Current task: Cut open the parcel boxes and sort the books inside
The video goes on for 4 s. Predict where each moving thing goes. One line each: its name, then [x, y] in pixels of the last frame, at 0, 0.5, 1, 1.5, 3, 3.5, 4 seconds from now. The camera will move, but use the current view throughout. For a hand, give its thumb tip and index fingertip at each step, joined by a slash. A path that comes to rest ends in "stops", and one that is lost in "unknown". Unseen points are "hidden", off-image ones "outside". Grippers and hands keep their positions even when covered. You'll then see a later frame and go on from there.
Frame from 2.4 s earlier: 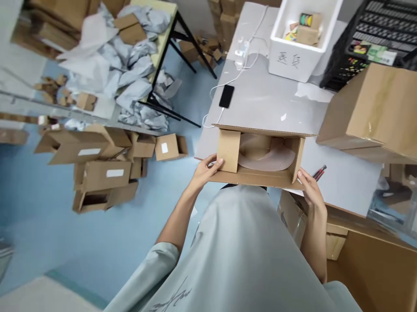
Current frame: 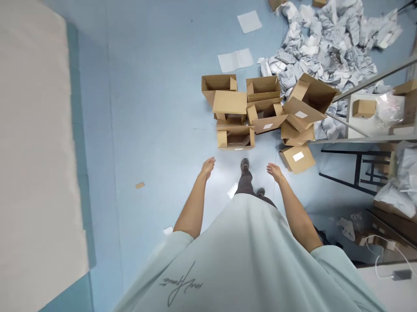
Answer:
right hand: [268, 162]/[267, 162] [299, 224]/[297, 222] [290, 261]/[287, 258] [302, 271]/[298, 265] outside outside outside

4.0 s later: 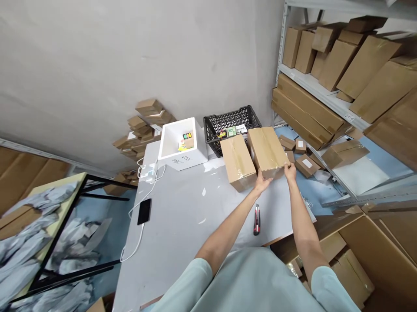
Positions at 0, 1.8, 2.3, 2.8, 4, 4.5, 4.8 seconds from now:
taped cardboard parcel with white label: [268, 152] [187, 235] [174, 241] [179, 240] [160, 262] [186, 244] [188, 244]
right hand: [285, 160]/[286, 163] [231, 234]/[236, 224] [224, 227]/[231, 216] [235, 221]/[239, 218] [222, 231]/[231, 233] [236, 239]/[243, 232] [228, 248]/[237, 235]

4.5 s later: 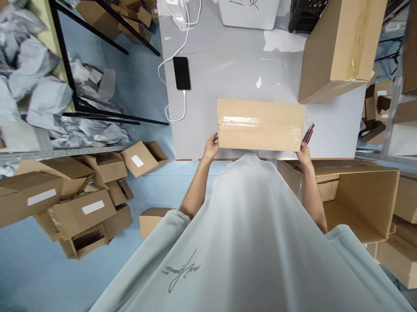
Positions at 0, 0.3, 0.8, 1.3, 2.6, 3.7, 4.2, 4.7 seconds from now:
taped cardboard parcel with white label: [261, 126] [261, 126] [262, 115] [259, 119] [255, 126] [255, 110] [262, 117] [235, 124]
left hand: [225, 139]/[222, 132] [234, 144]/[227, 135] [224, 135]/[222, 128] [218, 134]/[221, 132] [207, 121]/[213, 122] unknown
right hand: [290, 143]/[291, 140] [280, 146]/[285, 141] [297, 137]/[296, 129] [299, 137]/[295, 134] [291, 130]/[302, 118] [293, 135]/[306, 125] [274, 146]/[276, 149] [269, 136]/[268, 141]

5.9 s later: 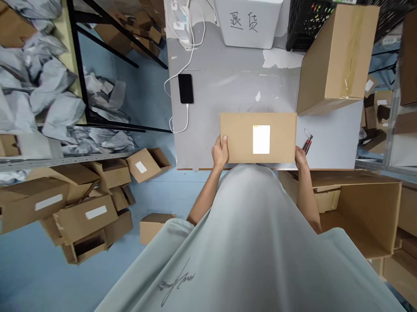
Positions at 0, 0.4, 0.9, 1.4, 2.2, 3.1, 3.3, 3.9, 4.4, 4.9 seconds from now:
taped cardboard parcel with white label: [258, 138] [252, 137] [242, 134] [250, 135] [222, 136] [238, 143] [238, 143] [238, 143] [243, 144] [244, 145]
taped cardboard parcel: [338, 59] [338, 59] [338, 59] [338, 59] [338, 59] [338, 59] [338, 70] [372, 72] [367, 65] [367, 65]
red and black utility knife: [307, 145] [307, 145] [307, 145] [307, 145] [307, 145] [307, 145] [307, 145] [307, 145] [303, 145] [287, 136]
left hand: [225, 136]/[226, 134] [215, 135]/[210, 129] [239, 144]/[229, 123] [226, 140]/[225, 126] [180, 138]/[183, 131] [277, 99]/[269, 91] [321, 95]/[308, 85] [355, 104]/[343, 92] [223, 122]/[211, 117] [196, 108]/[209, 116]
right hand: [292, 141]/[290, 142] [285, 142]/[282, 147] [276, 145]/[278, 142] [276, 147]/[277, 137] [259, 144]/[264, 140] [340, 110]/[341, 112] [340, 99]/[340, 99] unknown

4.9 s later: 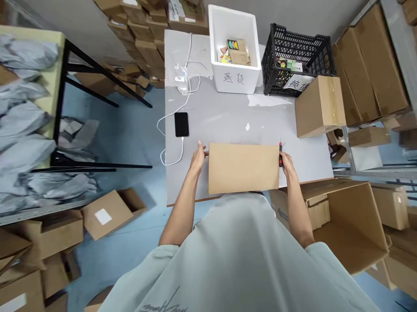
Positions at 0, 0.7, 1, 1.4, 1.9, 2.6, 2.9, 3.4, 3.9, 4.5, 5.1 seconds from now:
taped cardboard parcel with white label: [244, 167] [240, 157] [239, 155] [238, 153] [239, 155] [242, 153] [244, 152] [241, 154] [241, 157] stops
red and black utility knife: [281, 154] [286, 164] [289, 169] [287, 160] [286, 159] [288, 146] [289, 136] [223, 156] [222, 158] [212, 158] [251, 156]
left hand: [200, 139]/[209, 146] [214, 160]/[205, 152] unknown
right hand: [278, 151]/[279, 155] [284, 162]/[283, 161] [285, 168]/[287, 169] [283, 164]/[286, 163] [282, 162]/[284, 160] unknown

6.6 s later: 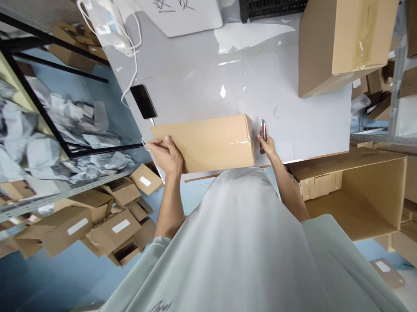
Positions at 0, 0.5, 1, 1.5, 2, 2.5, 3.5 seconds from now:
taped cardboard parcel with white label: [205, 144] [233, 146] [241, 152] [216, 164] [215, 165] [216, 165] [212, 164]
red and black utility knife: [263, 136] [293, 133] [277, 129] [214, 194] [206, 193] [208, 190] [214, 202]
left hand: [166, 138]/[161, 143] [180, 132]/[179, 131] [204, 133]/[210, 127] [191, 154]/[200, 139] [189, 154]/[201, 137] [189, 153]/[202, 138] [190, 176]/[196, 140]
right hand: [255, 132]/[259, 138] [279, 134]/[286, 140] [268, 139]/[281, 129] [211, 207]/[221, 183] [206, 208]/[209, 183] [211, 211]/[210, 185] [213, 217]/[218, 194]

